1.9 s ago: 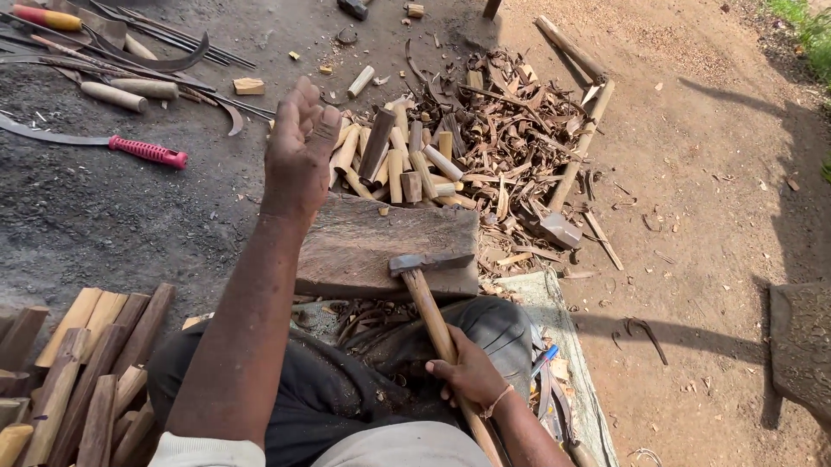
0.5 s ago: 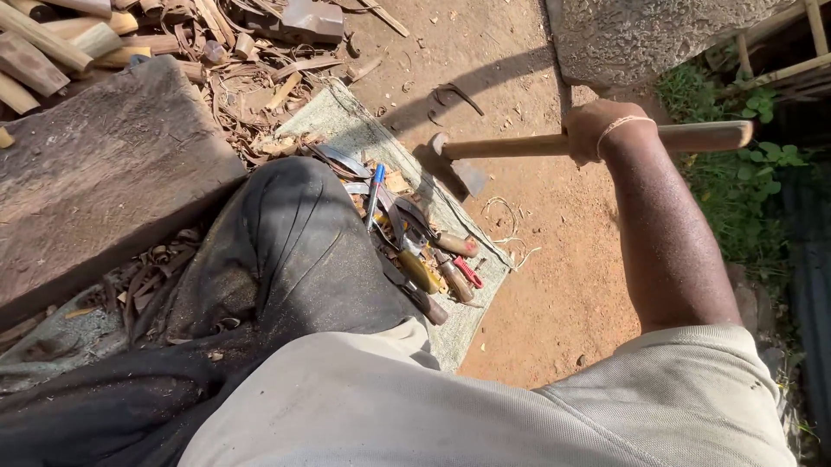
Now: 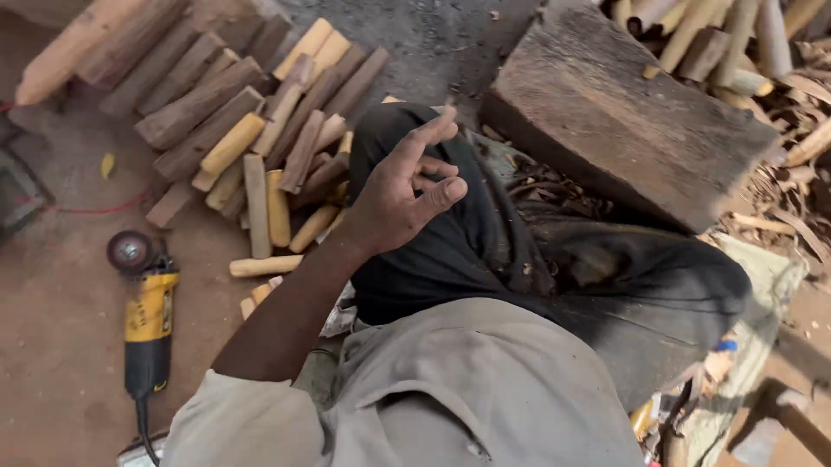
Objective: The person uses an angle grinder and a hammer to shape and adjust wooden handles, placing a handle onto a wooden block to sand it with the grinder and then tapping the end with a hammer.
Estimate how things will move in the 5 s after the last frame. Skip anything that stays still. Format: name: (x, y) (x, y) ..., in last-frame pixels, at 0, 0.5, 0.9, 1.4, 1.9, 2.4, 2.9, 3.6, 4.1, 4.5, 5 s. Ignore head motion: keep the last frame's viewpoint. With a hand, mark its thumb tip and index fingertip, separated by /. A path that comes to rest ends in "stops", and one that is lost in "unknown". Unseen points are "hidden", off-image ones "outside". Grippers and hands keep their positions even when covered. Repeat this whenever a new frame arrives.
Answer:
yellow and black angle grinder: (148, 318) (131, 278) (168, 289) (224, 124) hidden outside (816, 210) (696, 222) (743, 289) (759, 306) (751, 297)
dark brown wooden handle blank: (199, 101) (199, 101) (199, 101) (199, 101) (199, 101) (199, 101) (199, 101) (199, 101) (199, 101) (235, 87) (218, 41)
left hand: (462, 192)/(448, 121) (157, 280)/(106, 277) (200, 287)/(176, 283) (374, 73)/(417, 64) outside outside (788, 255)/(801, 199) (677, 277)/(671, 197) (632, 358)/(693, 280) (269, 101)/(269, 65) (226, 78)/(220, 40)

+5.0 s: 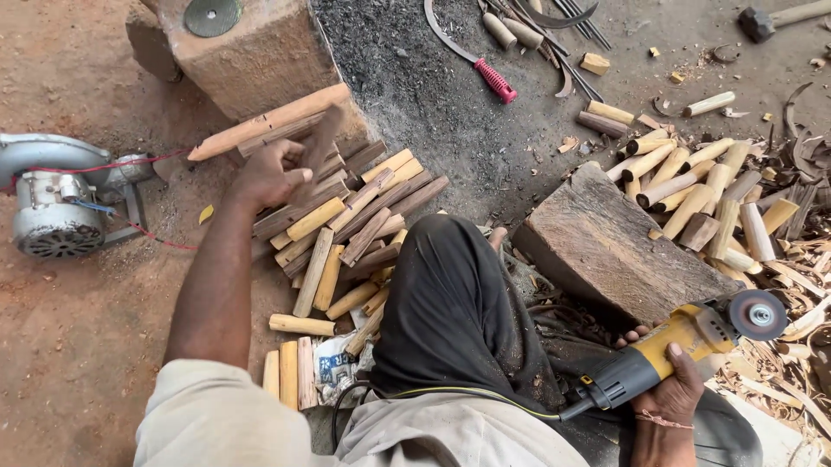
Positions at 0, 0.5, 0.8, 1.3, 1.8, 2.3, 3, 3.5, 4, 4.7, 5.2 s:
yellow and black angle grinder: (675, 348) (672, 351) (666, 348) (648, 330) (666, 276) (638, 260) (636, 253) (632, 251) (646, 262) (630, 253) (628, 251)
dark brown wooden handle blank: (316, 153) (518, 139) (608, 172) (569, 226) (565, 202) (554, 204) stops
left hand: (308, 175)/(308, 153) (506, 99)/(536, 111) (611, 161)/(596, 145) (553, 237)/(540, 211) (556, 206)/(543, 201) (567, 217)/(553, 197) (566, 221)/(554, 198) (567, 219)/(552, 203) (559, 206)/(539, 201) (560, 220)/(538, 204) (560, 218)/(539, 207)
right hand: (669, 347)/(658, 326) (668, 347)/(656, 323) (662, 346)/(651, 325) (637, 325)/(638, 310) (641, 289)/(670, 266) (619, 276)/(652, 260) (614, 268)/(660, 239) (614, 271)/(658, 247) (623, 273)/(657, 258) (610, 267)/(644, 249) (605, 267)/(652, 244)

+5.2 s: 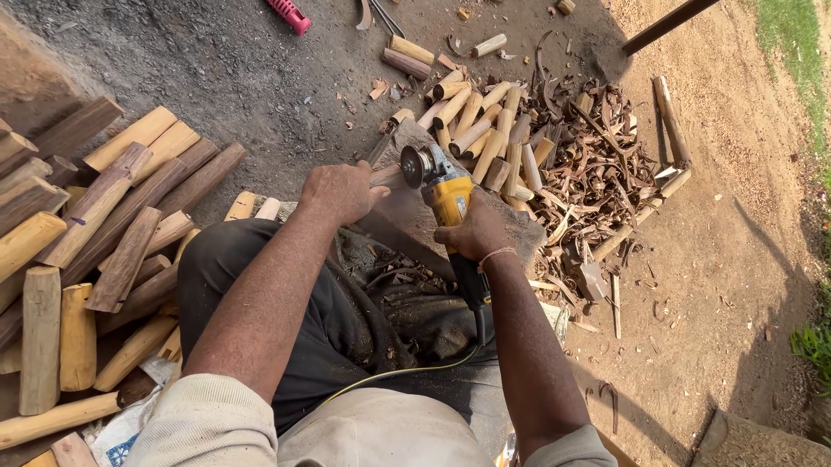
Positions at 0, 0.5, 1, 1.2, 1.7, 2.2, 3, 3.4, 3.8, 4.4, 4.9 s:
left hand: (385, 191)/(357, 177) (382, 186)/(356, 177) (382, 181)/(358, 176) (383, 180)/(359, 178) (384, 176)/(362, 165) (382, 177)/(360, 169) (383, 176)/(363, 173) (383, 172)/(361, 174) (385, 168)/(363, 173) (376, 164)/(358, 175) (375, 163)/(361, 172)
right hand: (437, 238)/(471, 205) (435, 240)/(467, 213) (435, 242)/(466, 217) (434, 243)/(466, 218) (443, 249)/(470, 224) (437, 242)/(464, 216) (434, 237)/(467, 209) (431, 237)/(464, 213) stops

